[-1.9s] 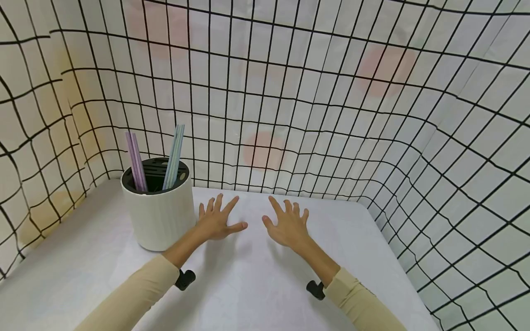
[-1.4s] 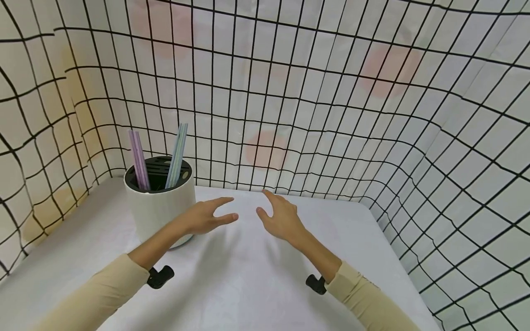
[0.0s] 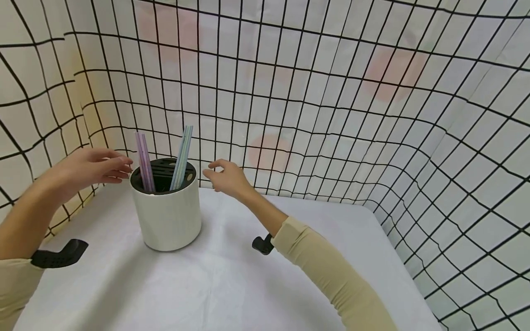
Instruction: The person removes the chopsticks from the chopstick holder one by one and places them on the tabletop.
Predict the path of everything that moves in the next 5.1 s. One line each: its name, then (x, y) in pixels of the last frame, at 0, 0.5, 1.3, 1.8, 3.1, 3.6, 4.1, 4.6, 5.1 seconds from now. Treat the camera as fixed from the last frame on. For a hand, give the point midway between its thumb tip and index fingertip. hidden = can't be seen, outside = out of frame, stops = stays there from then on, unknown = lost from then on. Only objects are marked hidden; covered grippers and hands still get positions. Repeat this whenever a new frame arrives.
white chopstick holder with black top: (166, 208) (166, 208) (167, 207) (167, 208) (225, 218) (252, 220) (259, 222) stops
left hand: (135, 162) (138, 164) (146, 170) (146, 169) (206, 181) (234, 185) (242, 188) stops
right hand: (211, 168) (203, 166) (197, 172) (197, 172) (253, 183) (281, 187) (288, 189) stops

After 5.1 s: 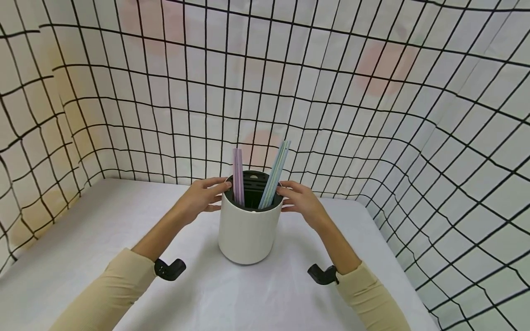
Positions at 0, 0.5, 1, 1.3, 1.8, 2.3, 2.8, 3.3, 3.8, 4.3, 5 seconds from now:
light blue chopstick: hidden hidden hidden hidden (278, 175) (281, 170) (296, 139) (319, 134) (336, 170) (352, 203) (366, 242)
right hand: (280, 186) (283, 184) (285, 179) (282, 182) (281, 183) (283, 176) (293, 150) (323, 130) (340, 161) (354, 190) (364, 227)

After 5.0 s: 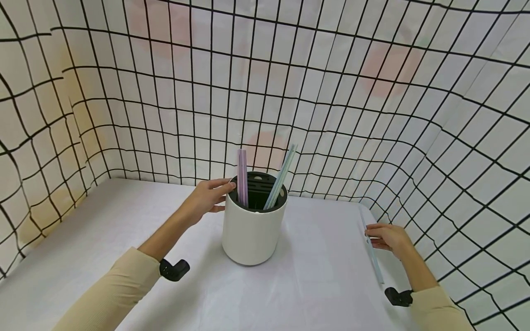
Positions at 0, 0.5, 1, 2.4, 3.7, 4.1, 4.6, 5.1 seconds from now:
right hand: (368, 230) (365, 238) (364, 239) (357, 224) (289, 183) (285, 184) (285, 184) (288, 176)

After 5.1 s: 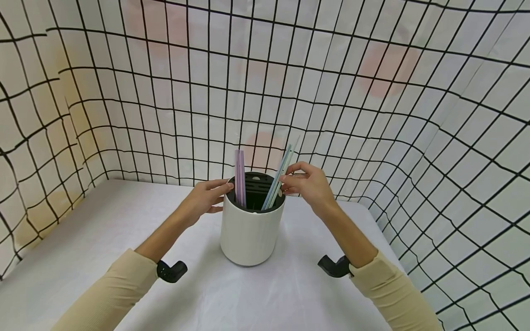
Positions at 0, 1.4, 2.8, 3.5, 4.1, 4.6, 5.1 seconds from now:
pale green chopstick: (285, 171) (319, 168) (360, 243) (362, 254) stops
right hand: (286, 176) (325, 153) (358, 223) (359, 238) stops

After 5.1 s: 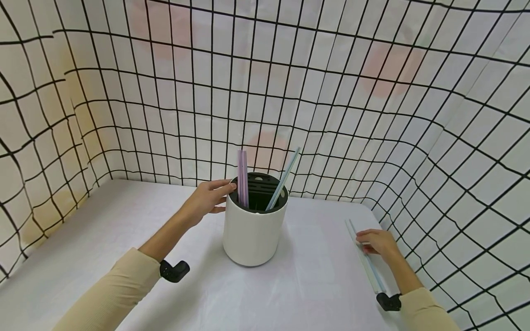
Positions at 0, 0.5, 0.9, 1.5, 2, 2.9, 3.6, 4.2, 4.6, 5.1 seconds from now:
pale green chopstick: hidden hidden hidden hidden (282, 181) (286, 177) (301, 163) (317, 160) (329, 168) (335, 195)
right hand: (361, 237) (341, 209) (319, 193) (294, 183) (287, 184) (288, 182) (302, 164) (328, 149) (337, 161) (343, 183)

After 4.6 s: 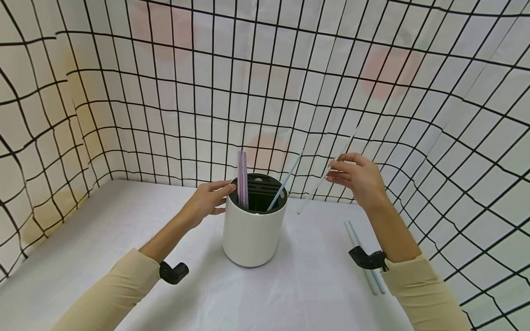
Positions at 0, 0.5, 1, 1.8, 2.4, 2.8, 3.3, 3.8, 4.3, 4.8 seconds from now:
pale green chopstick: (329, 169) (334, 196) (346, 218) (355, 252) (355, 256) (355, 255) (355, 256) (354, 257) stops
right hand: (336, 162) (342, 184) (349, 204) (352, 229) (353, 238) (353, 238) (353, 240) (353, 240) (353, 234) (336, 212)

